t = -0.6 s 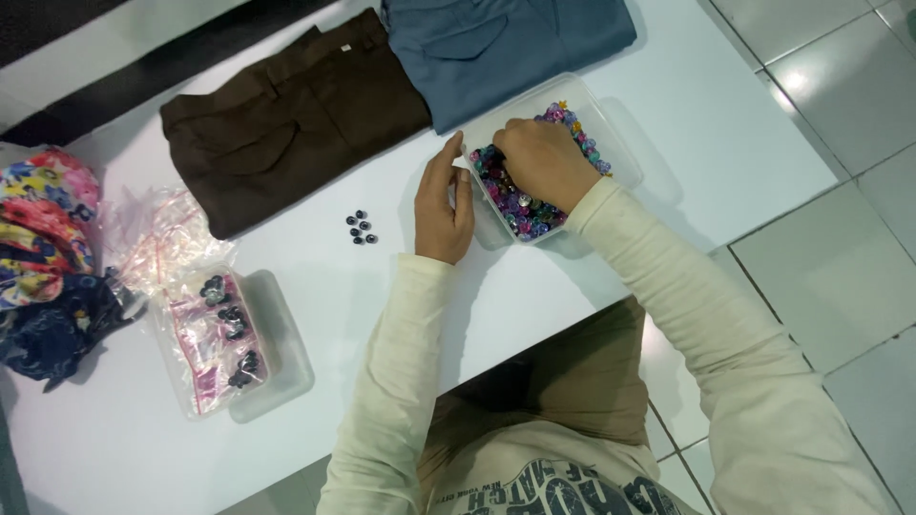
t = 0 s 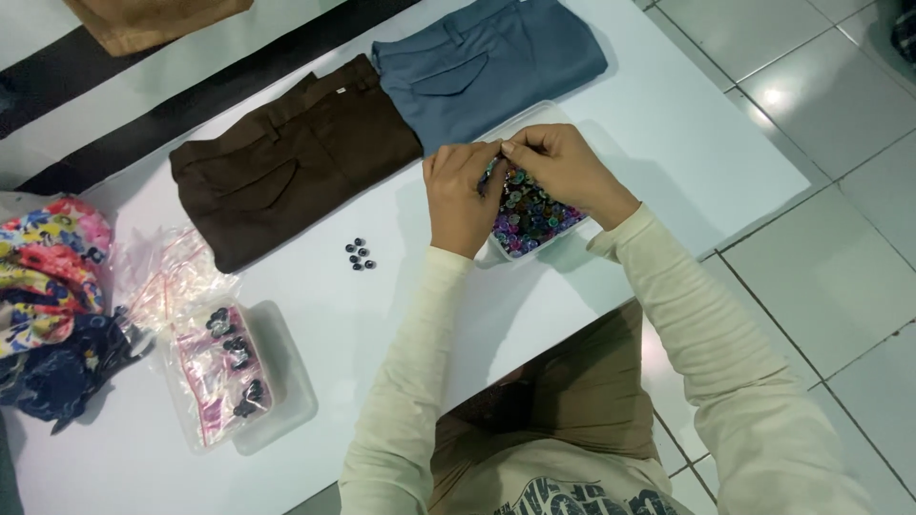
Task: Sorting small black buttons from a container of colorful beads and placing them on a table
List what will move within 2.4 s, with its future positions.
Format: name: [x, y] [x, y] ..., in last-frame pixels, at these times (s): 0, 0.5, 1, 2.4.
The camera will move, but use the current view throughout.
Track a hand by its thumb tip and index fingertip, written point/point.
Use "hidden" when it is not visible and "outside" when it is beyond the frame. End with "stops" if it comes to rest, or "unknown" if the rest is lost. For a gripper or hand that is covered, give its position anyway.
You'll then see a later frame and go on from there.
left hand: [507, 161]/[503, 146] [543, 228]/[538, 221] [514, 216]/[512, 207] [521, 212]/[513, 203]
right hand: [504, 140]/[498, 155] [551, 167]/[517, 163] [550, 185]/[526, 179] [549, 170]/[546, 165]

